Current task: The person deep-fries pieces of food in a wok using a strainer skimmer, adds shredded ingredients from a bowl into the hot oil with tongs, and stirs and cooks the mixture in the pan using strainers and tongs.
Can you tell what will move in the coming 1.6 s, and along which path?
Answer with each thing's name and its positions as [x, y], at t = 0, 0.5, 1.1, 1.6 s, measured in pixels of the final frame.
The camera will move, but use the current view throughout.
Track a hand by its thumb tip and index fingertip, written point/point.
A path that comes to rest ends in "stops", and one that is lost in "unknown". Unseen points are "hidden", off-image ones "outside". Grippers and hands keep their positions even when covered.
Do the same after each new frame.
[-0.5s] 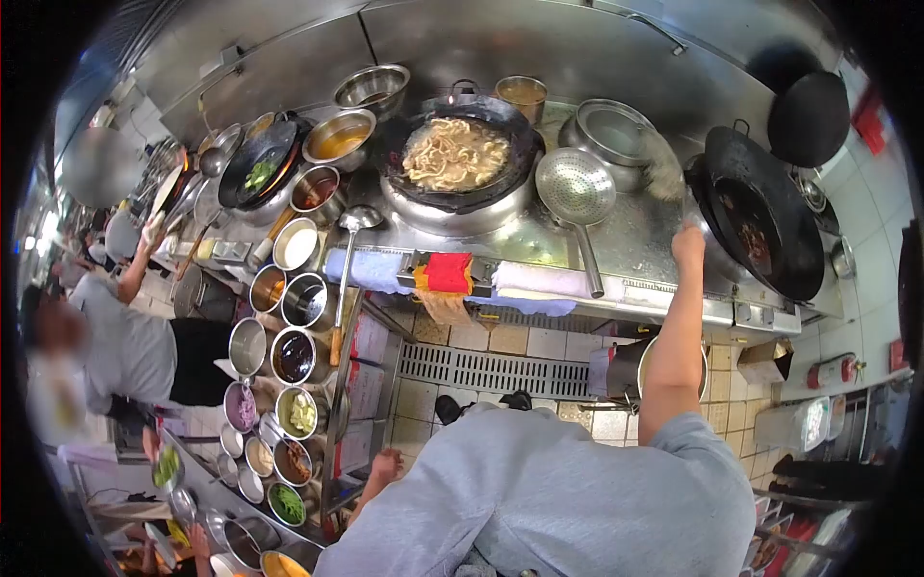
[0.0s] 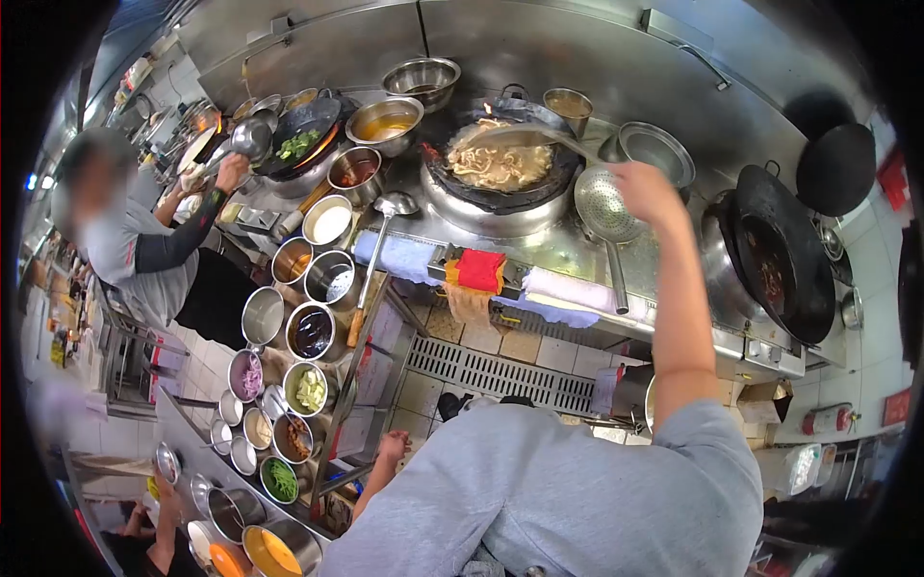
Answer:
long metal tongs: [549, 137] [573, 152] [537, 101] [572, 124]
left hand: [406, 430]/[407, 432] [409, 425]/[409, 427] [406, 425]/[406, 425] [405, 450]/[406, 451]
right hand: [620, 185]/[614, 176] [651, 214]/[635, 192] [593, 155]/[587, 153] [650, 189]/[635, 167]

